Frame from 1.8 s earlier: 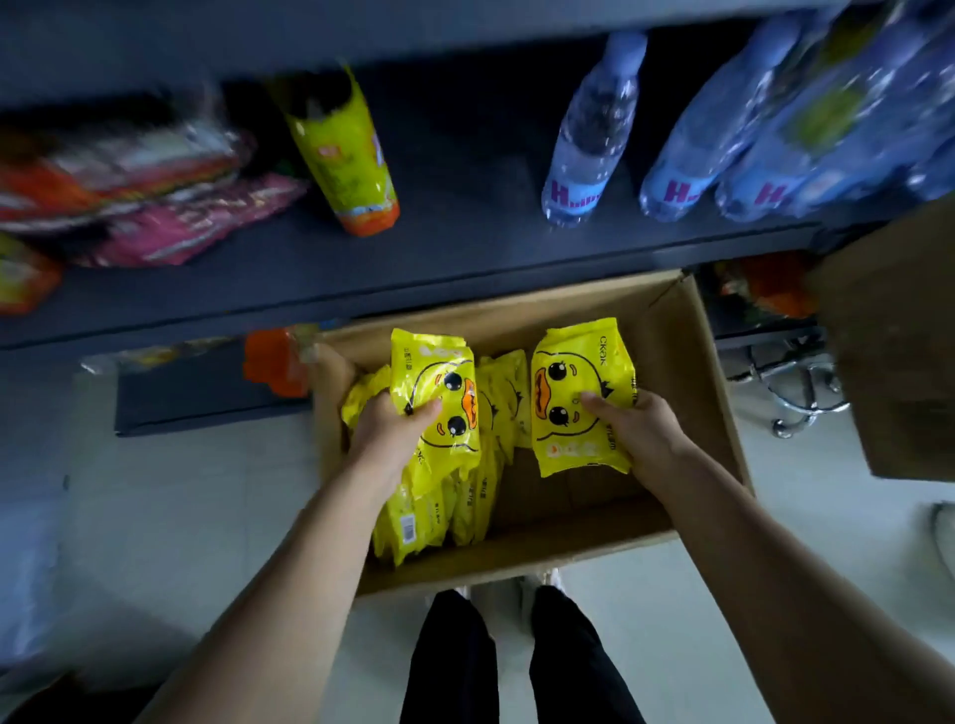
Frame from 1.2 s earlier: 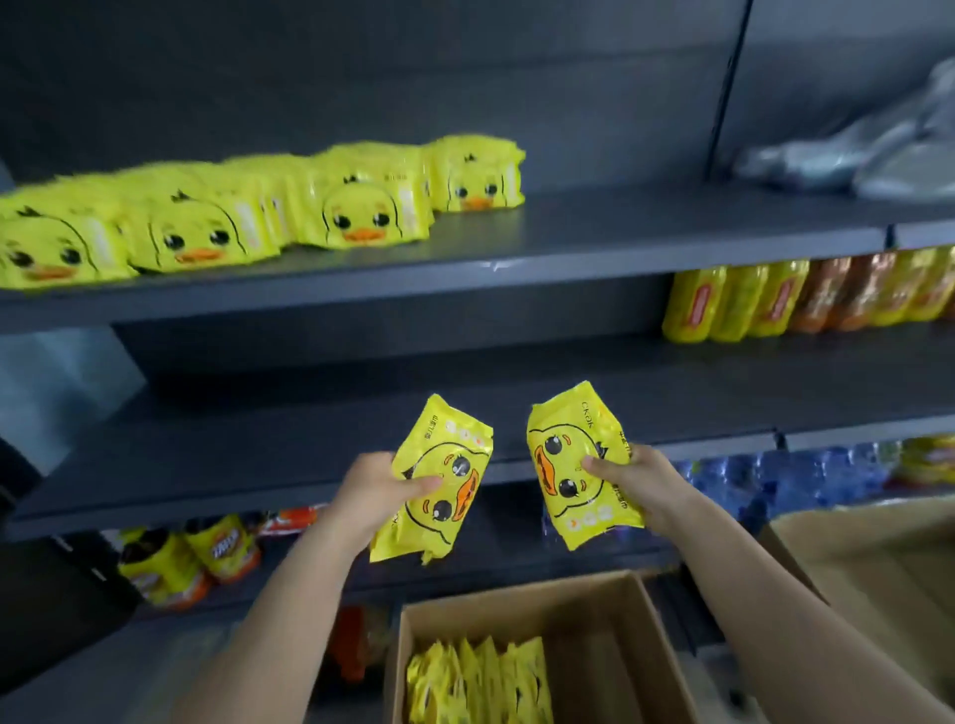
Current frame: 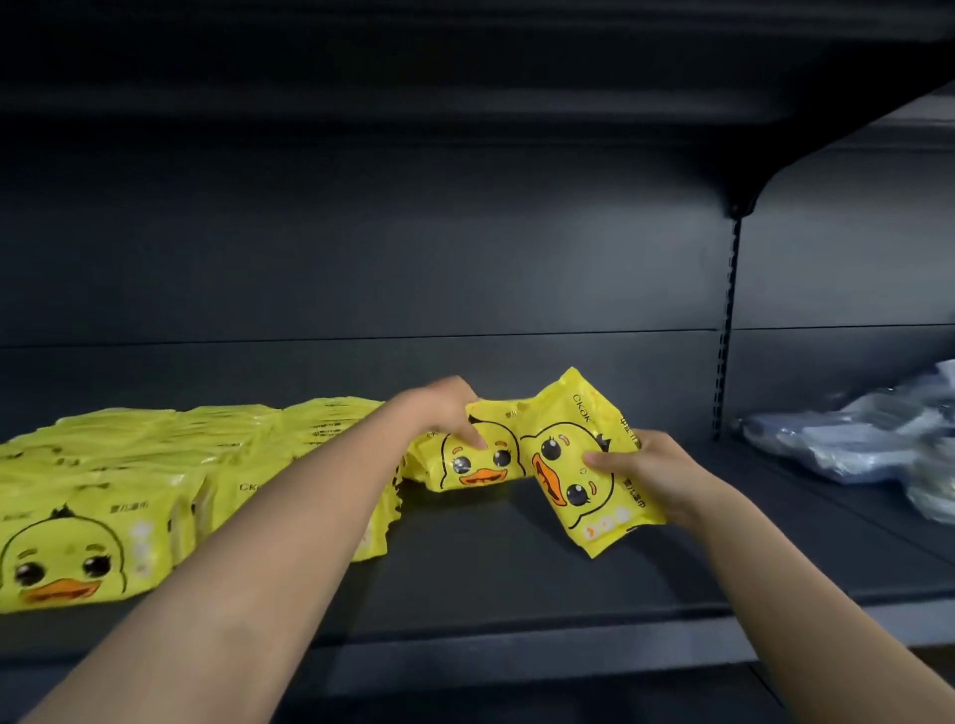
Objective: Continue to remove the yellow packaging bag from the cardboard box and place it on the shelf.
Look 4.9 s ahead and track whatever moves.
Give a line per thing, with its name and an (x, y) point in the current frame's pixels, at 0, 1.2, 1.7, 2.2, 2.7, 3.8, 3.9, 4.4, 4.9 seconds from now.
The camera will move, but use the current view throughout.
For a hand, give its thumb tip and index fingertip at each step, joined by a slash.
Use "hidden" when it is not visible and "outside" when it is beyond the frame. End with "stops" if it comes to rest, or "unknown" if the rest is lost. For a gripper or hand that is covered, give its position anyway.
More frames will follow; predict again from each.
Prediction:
yellow duck wipes pack: (582, 463) (466, 469) stops
left hand: (489, 450)/(471, 436) (366, 404)/(353, 414) (380, 409)/(374, 412) (357, 425)/(350, 405) outside/(241, 684) outside outside outside outside
right hand: (579, 462)/(577, 454) (457, 455)/(456, 412) (457, 449)/(469, 407) (474, 449)/(489, 412) (522, 718)/(536, 601) outside outside outside outside

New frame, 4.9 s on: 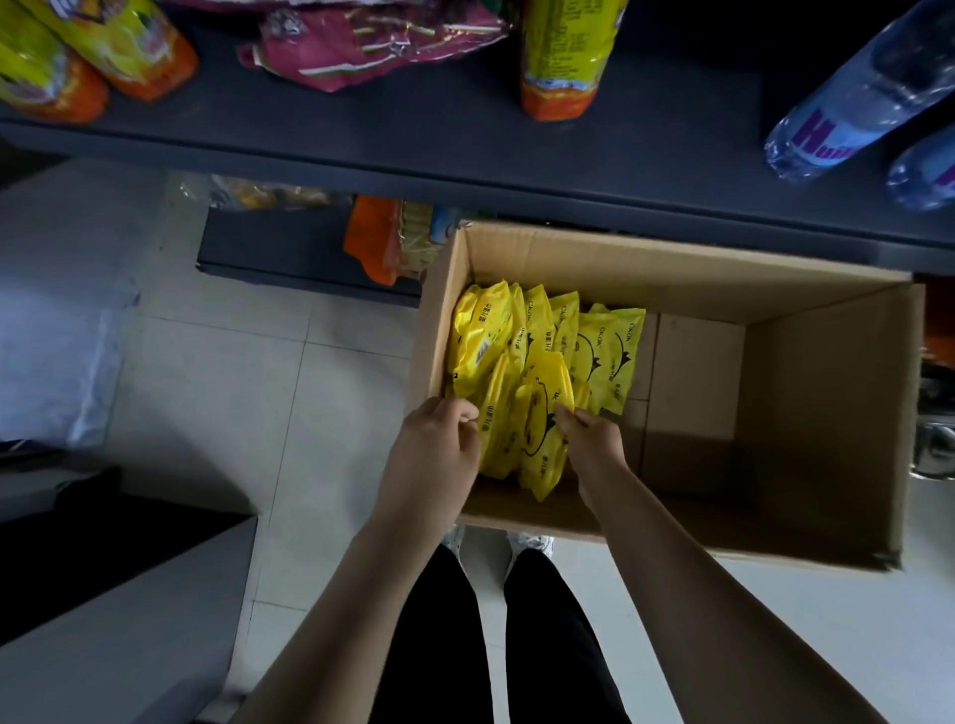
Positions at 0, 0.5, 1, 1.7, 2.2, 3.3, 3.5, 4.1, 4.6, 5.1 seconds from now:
yellow duck wipes pack: (543, 422) (590, 417) (624, 421) (737, 510) hidden hidden hidden hidden hidden hidden
yellow duck wipes pack: (497, 411) (487, 404) (508, 416) (564, 496) hidden hidden hidden hidden hidden hidden
left hand: (468, 414)/(475, 401) (486, 407)/(519, 439) (519, 410)/(535, 416) (582, 503)/(532, 515) unknown
right hand: (558, 408)/(549, 423) (608, 401)/(602, 407) (643, 411)/(636, 413) (822, 471)/(770, 504) unknown

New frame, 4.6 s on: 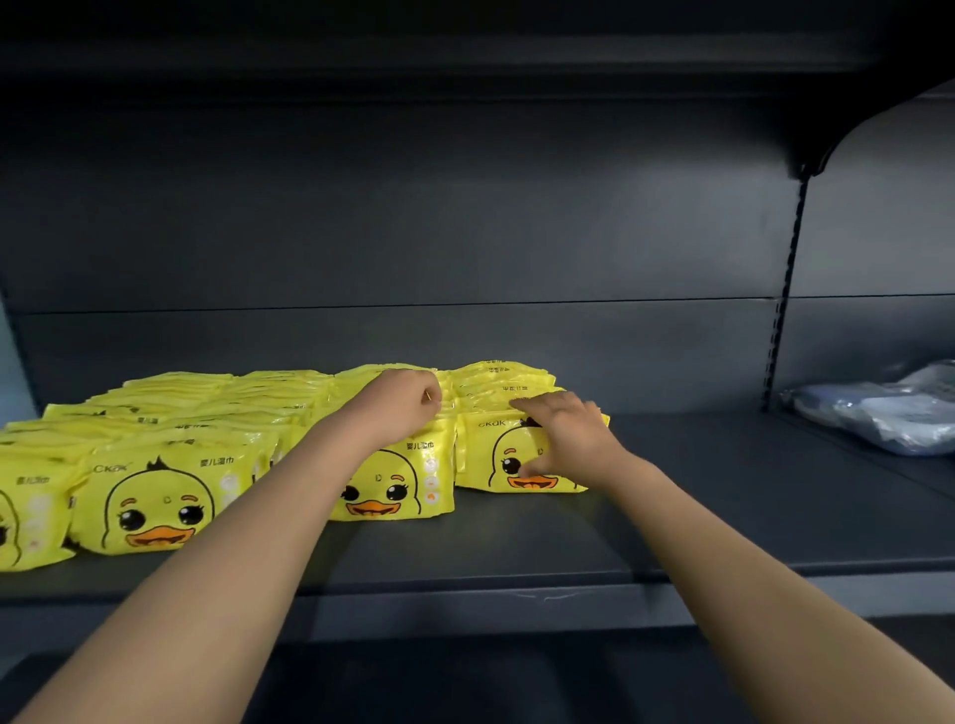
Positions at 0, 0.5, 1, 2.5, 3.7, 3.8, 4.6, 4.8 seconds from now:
yellow duck wipes pack: (522, 452) (519, 450) (538, 470) stops
left hand: (435, 397)/(437, 400) (439, 398)/(444, 399) (452, 448)/(451, 433) outside outside outside outside outside
right hand: (513, 468)/(511, 396) (515, 452)/(521, 389) (587, 472)/(597, 425) outside outside outside outside outside

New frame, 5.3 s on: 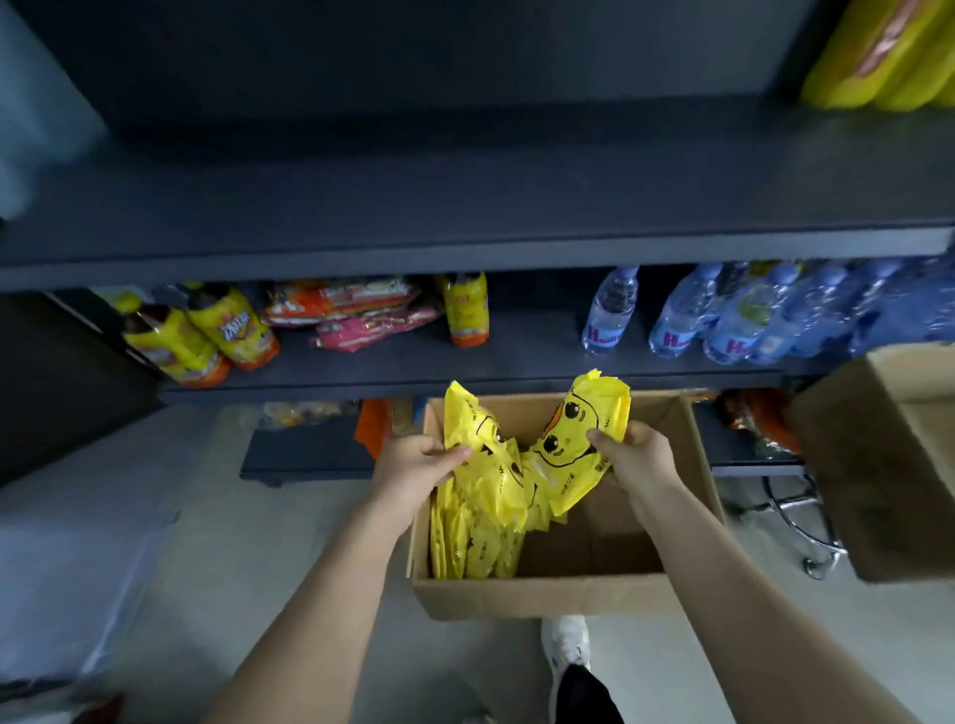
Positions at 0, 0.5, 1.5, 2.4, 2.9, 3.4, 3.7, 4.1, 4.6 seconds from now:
yellow duck wipes pack: (579, 440) (750, 272) outside outside outside outside outside outside outside
yellow duck wipes pack: (485, 455) (506, 317) outside outside hidden hidden hidden hidden hidden
left hand: (468, 447)/(457, 465) (491, 243)/(465, 249) outside outside outside outside outside outside outside
right hand: (589, 429)/(596, 428) (819, 225)/(791, 239) outside outside outside outside outside outside outside

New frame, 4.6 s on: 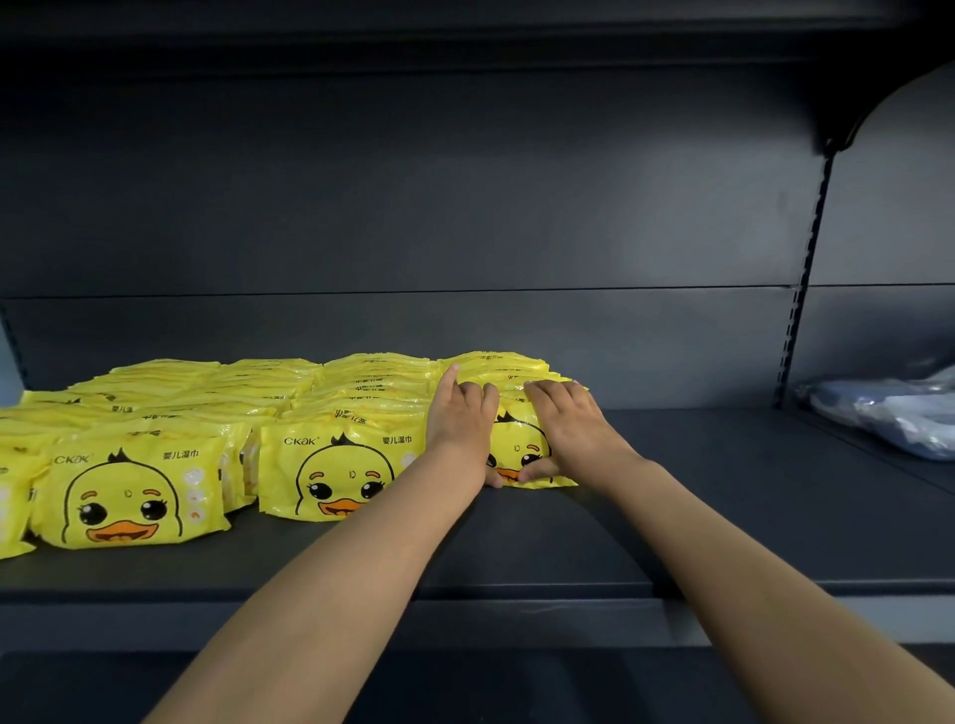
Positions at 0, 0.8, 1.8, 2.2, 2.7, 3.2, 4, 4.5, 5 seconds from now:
left hand: (508, 474)/(488, 368) (468, 427)/(442, 386) unknown
right hand: (509, 472)/(522, 374) (540, 447)/(567, 399) unknown

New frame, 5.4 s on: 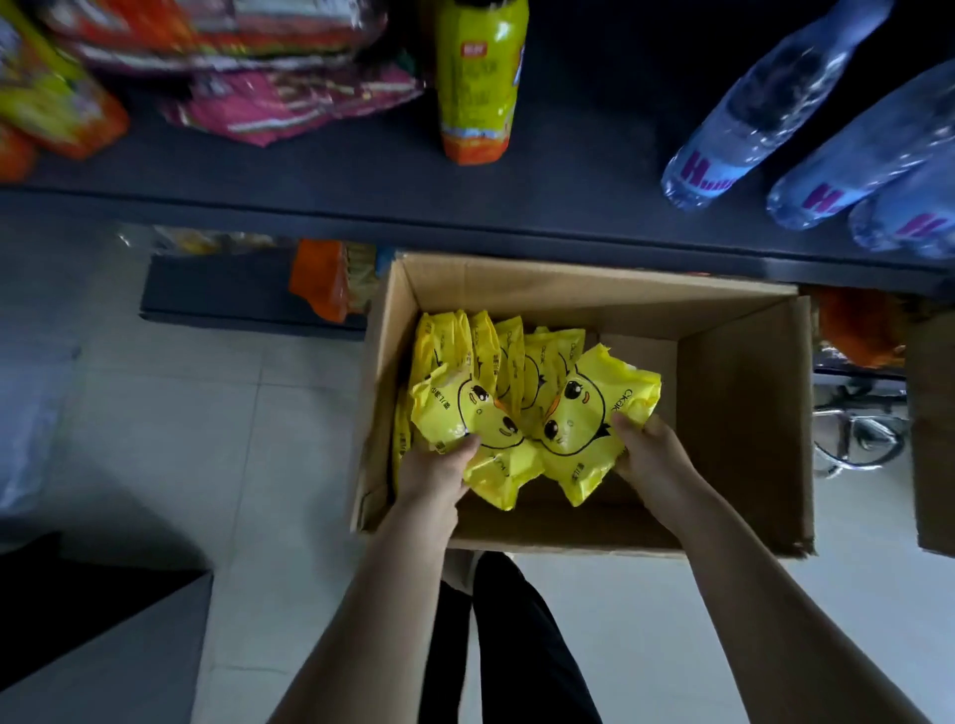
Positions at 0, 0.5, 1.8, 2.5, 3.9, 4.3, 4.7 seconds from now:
yellow duck wipes pack: (594, 422) (688, 454) hidden hidden hidden hidden hidden
yellow duck wipes pack: (475, 433) (233, 413) hidden hidden hidden hidden hidden
left hand: (475, 431)/(452, 431) (202, 355)/(191, 381) unknown
right hand: (609, 409)/(602, 408) (760, 378)/(729, 370) unknown

